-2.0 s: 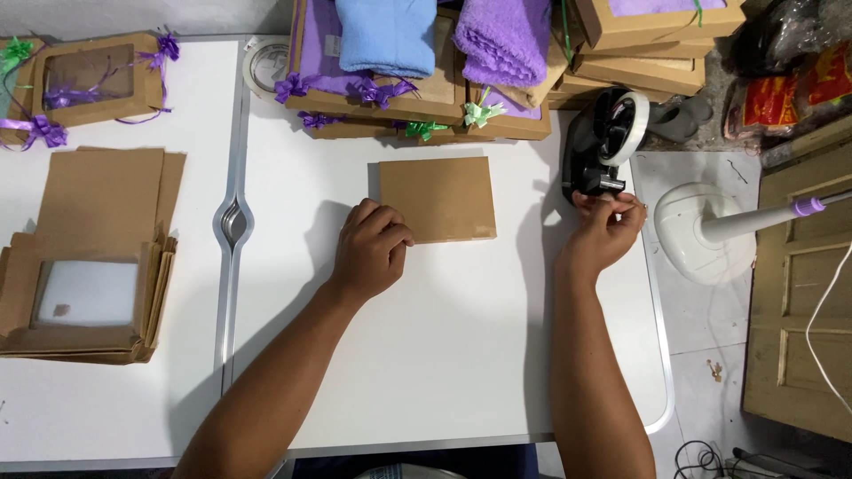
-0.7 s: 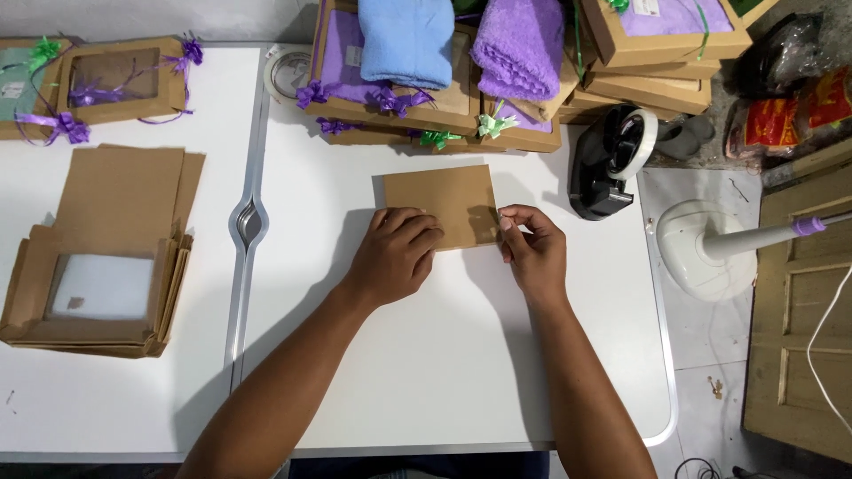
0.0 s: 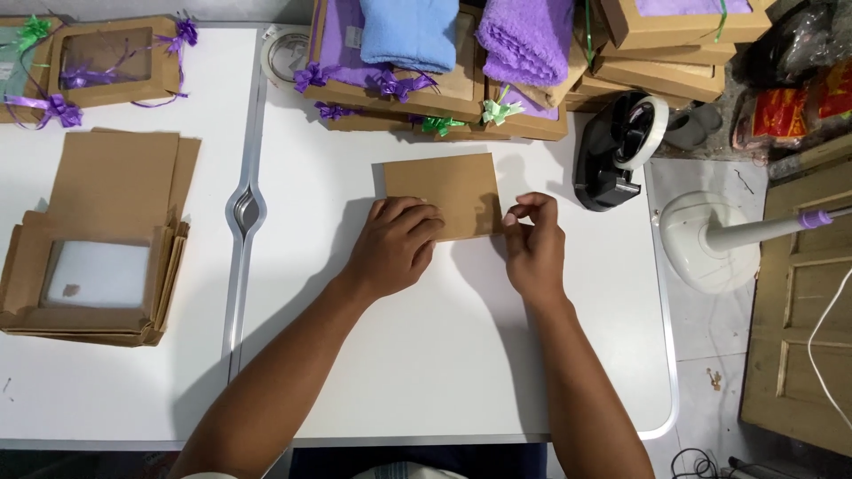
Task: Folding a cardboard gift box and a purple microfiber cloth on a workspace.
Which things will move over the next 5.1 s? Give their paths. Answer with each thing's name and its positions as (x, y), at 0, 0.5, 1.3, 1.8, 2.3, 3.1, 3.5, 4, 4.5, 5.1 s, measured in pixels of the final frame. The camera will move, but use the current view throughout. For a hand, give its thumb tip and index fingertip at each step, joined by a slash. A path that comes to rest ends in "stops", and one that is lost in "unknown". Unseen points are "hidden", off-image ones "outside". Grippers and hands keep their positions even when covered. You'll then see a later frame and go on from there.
brown cardboard window gift box: (442, 197) (437, 204) (436, 202) (437, 202) (437, 204) (436, 203) (436, 203) (439, 194) (456, 191) (475, 198)
left hand: (433, 240)/(441, 229) (439, 249)/(441, 238) (441, 249)/(443, 235) (443, 249)/(443, 235) (441, 251)/(441, 236) (440, 253)/(442, 235) (439, 252)/(442, 234) (438, 237)/(434, 205) (424, 228)/(412, 184) (418, 213)/(411, 206)
right hand: (517, 219)/(522, 204) (519, 224)/(522, 216) (504, 231)/(515, 229) (501, 231)/(513, 232) (498, 230)/(507, 228) (494, 237)/(491, 222) (495, 224)/(492, 217) (495, 223)/(493, 220) (498, 225)/(516, 184) (514, 208)/(552, 179)

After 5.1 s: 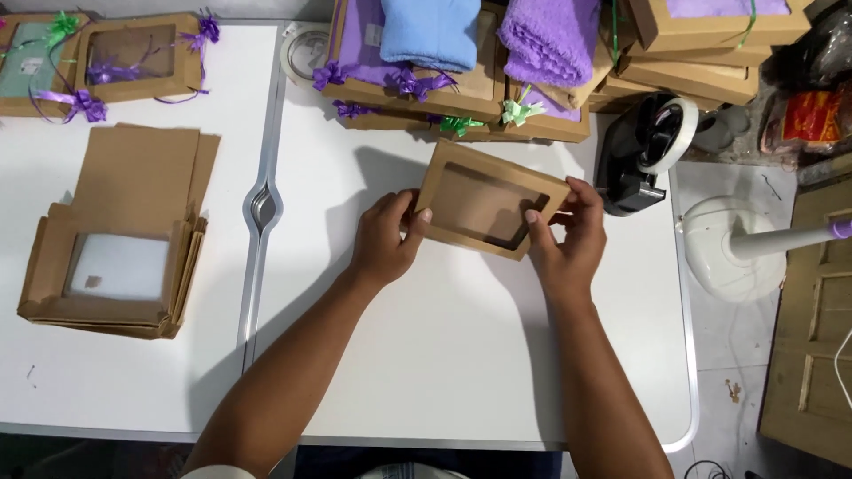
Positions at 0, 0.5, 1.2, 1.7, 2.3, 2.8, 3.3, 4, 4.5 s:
brown cardboard window gift box: (490, 200) (483, 203) (482, 195) (474, 192) (636, 144) (637, 145) (626, 120) stops
purple microfiber cloth: (550, 40) (550, 40) (550, 40) (550, 40) (550, 40) (550, 40) (550, 40) (571, 22) (529, 114)
left hand: (431, 214)/(425, 207) (429, 208)/(415, 221) (428, 219)/(407, 165) (444, 238)/(422, 170) (433, 226)/(434, 190) (434, 226)/(437, 204) (429, 227)/(436, 214) (512, 65)/(518, 58) unknown
right hand: (530, 210)/(570, 181) (522, 219)/(554, 183) (530, 227)/(538, 211) (488, 244)/(517, 244) (589, 205)/(619, 227) (584, 196)/(631, 206) (572, 211)/(575, 207) (569, 224)/(559, 213) (538, 230)/(594, 195)

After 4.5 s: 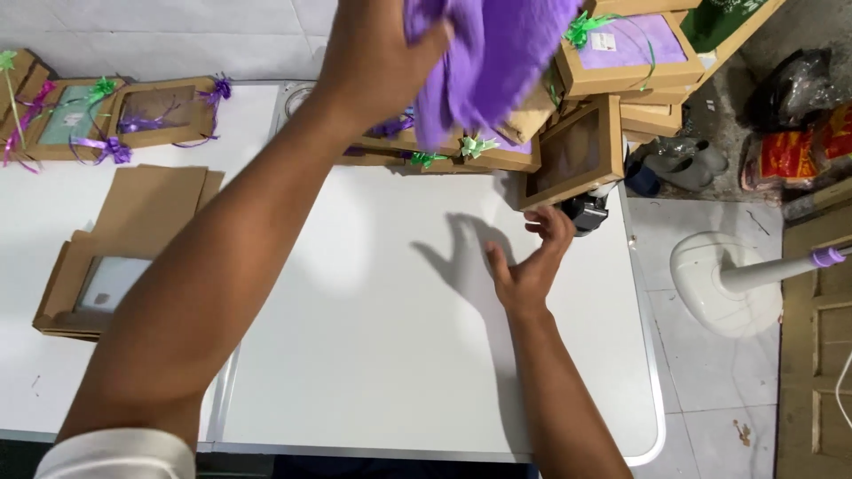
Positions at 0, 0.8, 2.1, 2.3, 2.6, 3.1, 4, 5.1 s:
purple microfiber cloth: (472, 142) (420, 260) (394, 240) (398, 237) (424, 279) (401, 260) (390, 256) (384, 262)
right hand: (492, 242)/(539, 210) (458, 276)/(446, 232) (500, 233)/(497, 236) (497, 230)/(506, 239) (543, 231)/(532, 229) (500, 230)/(525, 191) (498, 237)/(517, 199) (479, 243)/(508, 205)

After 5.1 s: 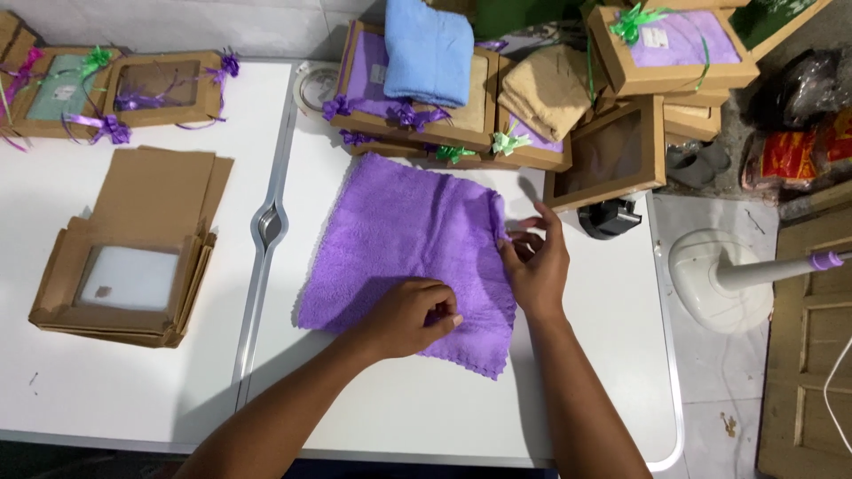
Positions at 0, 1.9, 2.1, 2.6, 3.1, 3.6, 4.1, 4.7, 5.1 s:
purple microfiber cloth: (410, 262) (471, 371) (438, 434) (446, 351) (446, 333) (455, 326) (450, 331) stops
left hand: (456, 325)/(448, 321) (183, 291)/(213, 261) (125, 379)/(150, 319) (263, 259)/(254, 248) (301, 290)/(279, 260) (354, 363)/(331, 288) (324, 381)/(290, 317) (324, 361)/(305, 317) (341, 362)/(310, 301)
right hand: (504, 243)/(537, 205) (748, 383)/(770, 406) (770, 389)/(776, 406) (671, 314)/(675, 332) (614, 311)/(667, 288) (613, 370)/(655, 338) (652, 366)/(646, 370) (668, 385)/(689, 374) (652, 411)/(674, 409)

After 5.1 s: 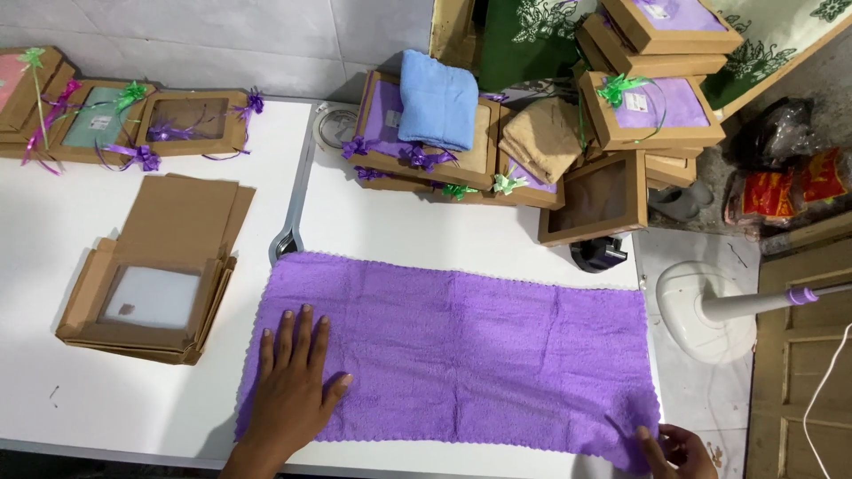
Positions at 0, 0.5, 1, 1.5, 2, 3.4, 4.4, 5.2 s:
purple microfiber cloth: (453, 357) (455, 363) (456, 353) (453, 353) (455, 350) (457, 345) (457, 345) (478, 351)
left hand: (350, 377)/(325, 318) (359, 376)/(334, 323) (373, 314)/(335, 271) (376, 314)/(333, 266) (367, 314)/(331, 270) (330, 272)/(288, 242) (323, 261)/(320, 239) (343, 247)/(355, 259)
right hand: (639, 433)/(659, 432) (669, 422)/(698, 409) (568, 312)/(603, 287) (564, 309)/(604, 284) (583, 305)/(620, 287) (624, 298)/(669, 292) (630, 292)/(640, 283) (323, 395)/(313, 369)

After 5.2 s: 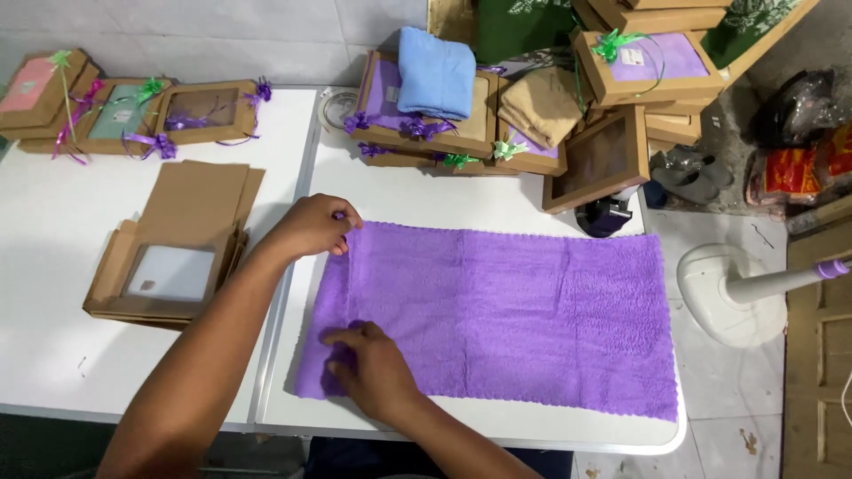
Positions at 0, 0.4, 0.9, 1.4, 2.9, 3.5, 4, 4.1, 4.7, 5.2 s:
purple microfiber cloth: (486, 317) (503, 315) (520, 318) (526, 320) (474, 319) (475, 318) (490, 321) (491, 321) (499, 315) (497, 313)
left hand: (349, 217)/(361, 230) (349, 215)/(386, 225) (424, 217)/(443, 226) (462, 226)/(472, 227) (465, 231)/(475, 236) (491, 256)/(490, 255) (537, 287)/(518, 228) (536, 277)/(530, 233) (538, 242)/(545, 229) (567, 245)/(579, 226)
right hand: (334, 362)/(324, 338) (372, 351)/(379, 336) (455, 360)/(457, 340) (487, 374)/(490, 345) (541, 380)/(585, 347) (569, 359)/(562, 356) (629, 377)/(615, 372) (636, 379)/(616, 373) (625, 398)/(630, 373) (590, 389)/(599, 369)

